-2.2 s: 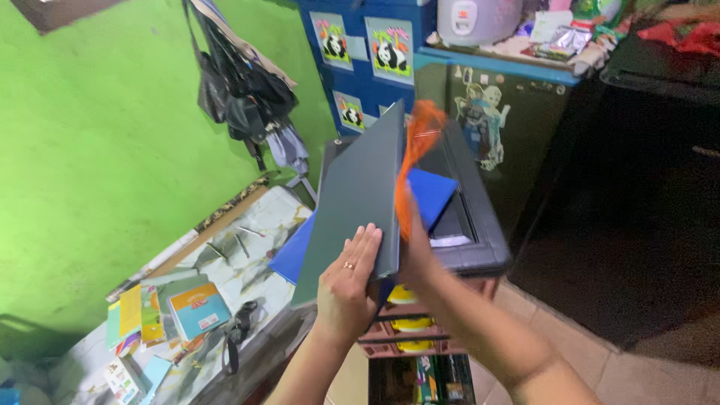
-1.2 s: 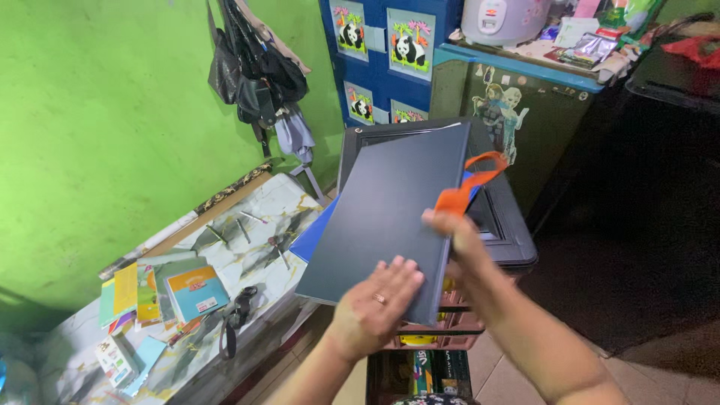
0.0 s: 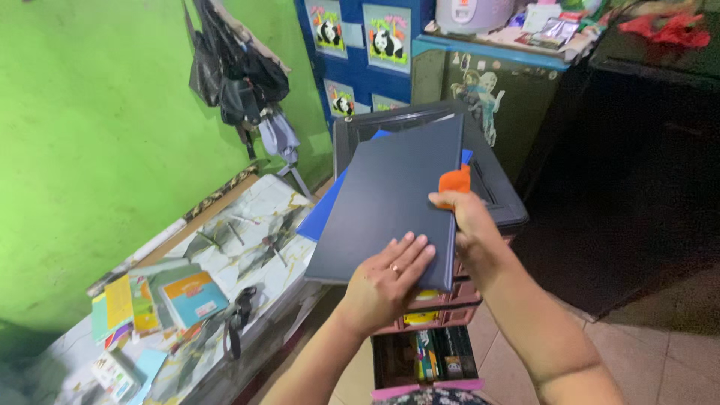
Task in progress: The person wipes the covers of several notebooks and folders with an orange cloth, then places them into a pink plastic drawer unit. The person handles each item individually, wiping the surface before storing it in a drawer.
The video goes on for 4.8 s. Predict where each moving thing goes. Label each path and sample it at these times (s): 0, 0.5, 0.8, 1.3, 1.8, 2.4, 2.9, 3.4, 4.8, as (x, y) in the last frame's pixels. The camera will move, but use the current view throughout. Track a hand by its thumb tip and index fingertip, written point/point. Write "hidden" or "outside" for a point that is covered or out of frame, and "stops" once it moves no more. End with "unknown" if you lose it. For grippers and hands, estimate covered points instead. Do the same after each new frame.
dark navy folder: (394, 202) (397, 232) (401, 243) (492, 349) (510, 394) outside outside outside (419, 353)
orange cloth: (454, 183) (486, 226) (460, 192) (452, 234) (549, 317) outside outside outside (456, 365)
left hand: (426, 296)/(429, 251) (324, 284)/(335, 271) (361, 306)/(362, 284) outside/(443, 379) outside outside outside outside (384, 372)/(381, 367)
right hand: (432, 193)/(429, 187) (460, 235)/(464, 230) (428, 258)/(442, 220) (438, 295)/(438, 247) (526, 361)/(534, 310) outside outside outside (441, 355)/(443, 350)

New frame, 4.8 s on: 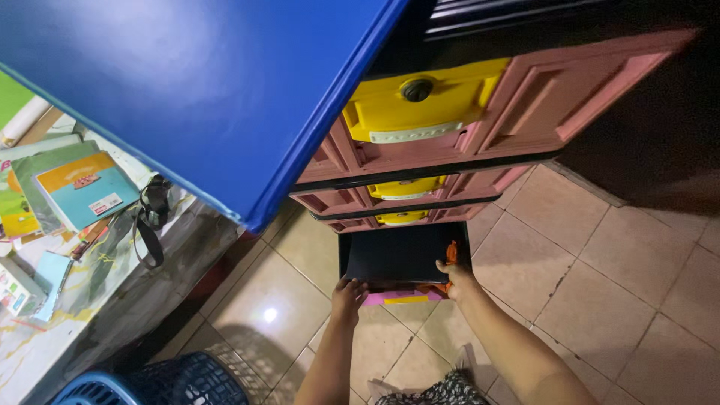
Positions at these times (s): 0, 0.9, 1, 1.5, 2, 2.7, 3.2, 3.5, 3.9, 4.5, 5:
bright blue folder: (202, 73) (202, 73) (202, 73) (202, 73) (202, 73) outside outside outside outside hidden hidden
orange cloth: (449, 270) (430, 268) (429, 269) (449, 298) (661, 257) outside outside outside outside outside outside
left hand: (356, 276)/(352, 269) (364, 289)/(361, 281) (364, 294)/(362, 286) (328, 320)/(336, 296) (225, 265)/(204, 206) (254, 113)/(191, 75) (254, 117)/(158, 75) (263, 119)/(113, 72) (219, 87)/(198, 12) (313, 158)/outside outside
right hand: (431, 258)/(434, 251) (418, 262)/(439, 248) (418, 270)/(431, 258) (441, 317)/(447, 291) (634, 287)/outside outside outside (244, 9)/outside outside outside outside

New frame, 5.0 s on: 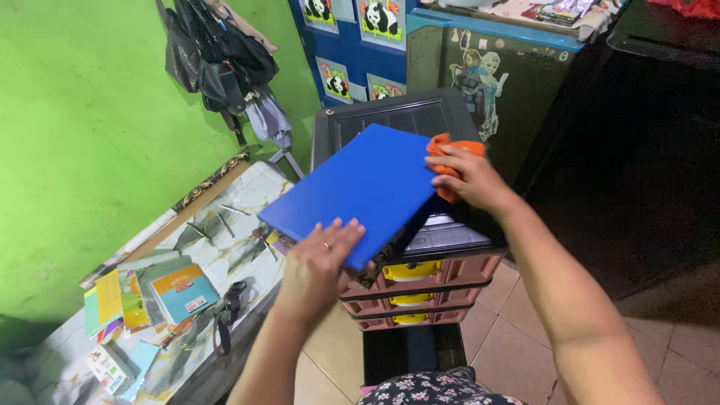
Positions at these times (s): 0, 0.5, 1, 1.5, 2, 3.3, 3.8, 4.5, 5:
bright blue folder: (358, 191) (364, 134) (308, 138) (333, 228) (336, 224) (330, 218) (334, 220) (331, 211) (283, 277)
orange cloth: (452, 162) (413, 78) (337, 144) (327, 214) (291, 228) (390, 209) (408, 211) (463, 176) (469, 188)
left hand: (358, 261)/(361, 229) (335, 171)/(327, 158) (193, 215)/(219, 191) (258, 277)/(264, 267) (267, 276)/(268, 263) (266, 280)/(265, 266) (273, 282)/(274, 275) (288, 275)/(293, 268) (261, 372)/(263, 354)
right hand: (428, 188)/(419, 163) (401, 112)/(401, 62) (330, 189)/(328, 153) (318, 256)/(300, 226) (285, 263)/(266, 237) (361, 235)/(355, 205) (380, 238)/(372, 213) (417, 189)/(424, 162) (412, 207)/(413, 183)

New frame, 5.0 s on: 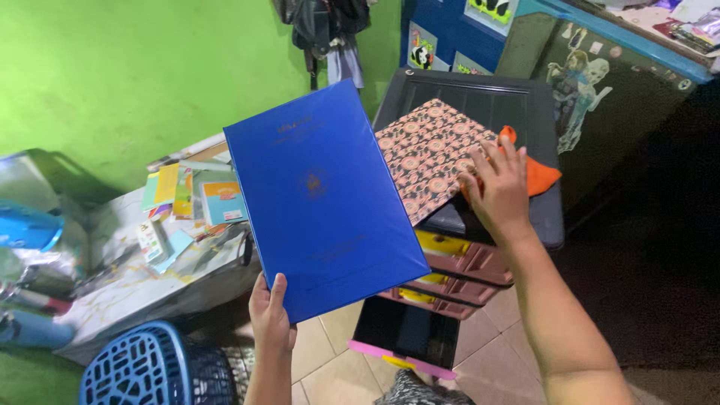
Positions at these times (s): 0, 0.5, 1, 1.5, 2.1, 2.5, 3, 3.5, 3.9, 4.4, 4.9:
bright blue folder: (321, 200) (270, 284) (314, 354) (379, 352) (395, 324) (396, 317) (403, 317) (412, 325) stops
orange cloth: (526, 171) (480, 191) (480, 191) (480, 191) (480, 191) (480, 191) (480, 191) (480, 191) (480, 191) (480, 191) (510, 175)
left hand: (279, 274)/(284, 261) (222, 352)/(232, 337) (277, 374)/(284, 368) (342, 361)/(344, 362) (361, 337)/(361, 330) (360, 333)/(358, 325) (364, 336)/(364, 329) (362, 345)/(364, 336) (346, 353)/(351, 342) (329, 324)/(335, 306) (360, 213)/(339, 194)
right hand: (461, 174)/(470, 151) (346, 308)/(353, 278) (362, 389)/(362, 362) (417, 392)/(416, 376) (419, 350)/(426, 334) (415, 332)/(427, 318) (400, 330)/(419, 316) (386, 341)/(391, 322) (388, 355)/(390, 334) (404, 344)/(406, 327) (498, 199)/(522, 167)

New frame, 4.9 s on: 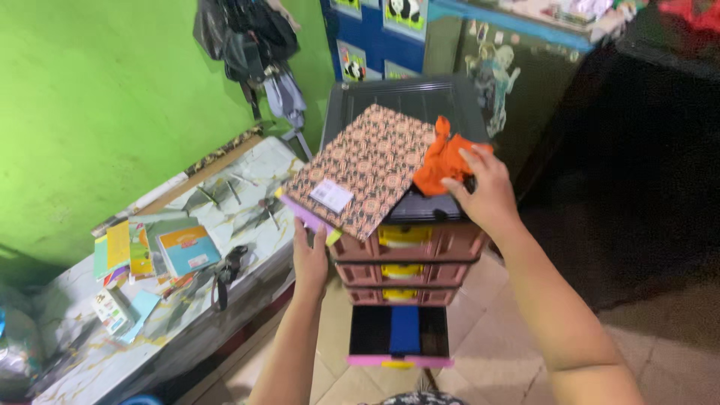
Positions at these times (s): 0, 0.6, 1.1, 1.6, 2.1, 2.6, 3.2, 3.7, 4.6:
orange cloth: (448, 161) (412, 160) (396, 134) (356, 128) (377, 156) (367, 188) (451, 138) (454, 130) (351, 189)
batik patterned notebook: (362, 169) (366, 172) (371, 172) (372, 174) (370, 174) (368, 167) (360, 160) (312, 95) (355, 200)
left hand: (322, 229)/(298, 216) (338, 214)/(305, 195) (337, 214)/(304, 197) (337, 213)/(301, 193) (334, 213)/(295, 191) (334, 215)/(301, 188) (350, 215)/(354, 185) (240, 105)/(245, 114) (279, 224)/(281, 212)
right hand: (444, 186)/(458, 153) (410, 171)/(409, 141) (373, 151)/(371, 126) (345, 147)/(343, 123) (368, 174)/(368, 154) (364, 225)/(346, 190) (446, 147)/(447, 129) (453, 138)/(456, 123) (358, 184)/(351, 158)

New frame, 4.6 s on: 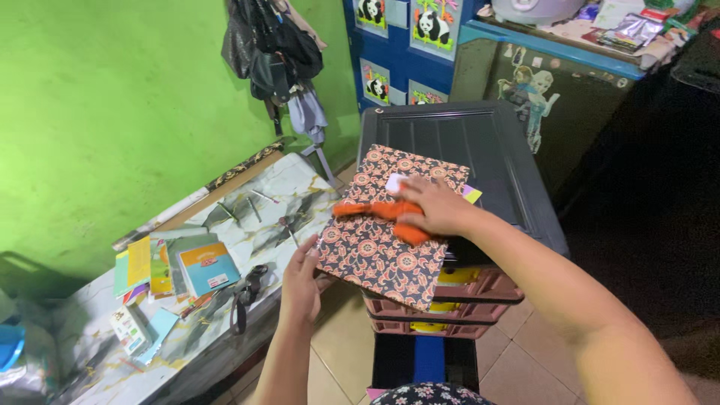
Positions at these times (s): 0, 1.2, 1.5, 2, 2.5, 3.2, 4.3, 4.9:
orange cloth: (394, 218) (421, 194) (411, 232) (399, 241) (412, 237) (487, 190) (495, 193) (495, 193)
batik patterned notebook: (391, 225) (390, 222) (391, 222) (387, 219) (385, 220) (387, 214) (292, 347) (346, 403)
left hand: (314, 252)/(315, 238) (317, 245)/(319, 232) (315, 241)/(317, 230) (311, 239)/(315, 228) (317, 227)/(313, 227) (322, 231)/(322, 226) outside/(247, 398) outside
right hand: (402, 214)/(395, 185) (400, 210)/(400, 188) (400, 240)/(396, 215) (387, 253)/(379, 217) (401, 245)/(395, 217) (465, 187)/(477, 168) (380, 371)/(375, 340) outside

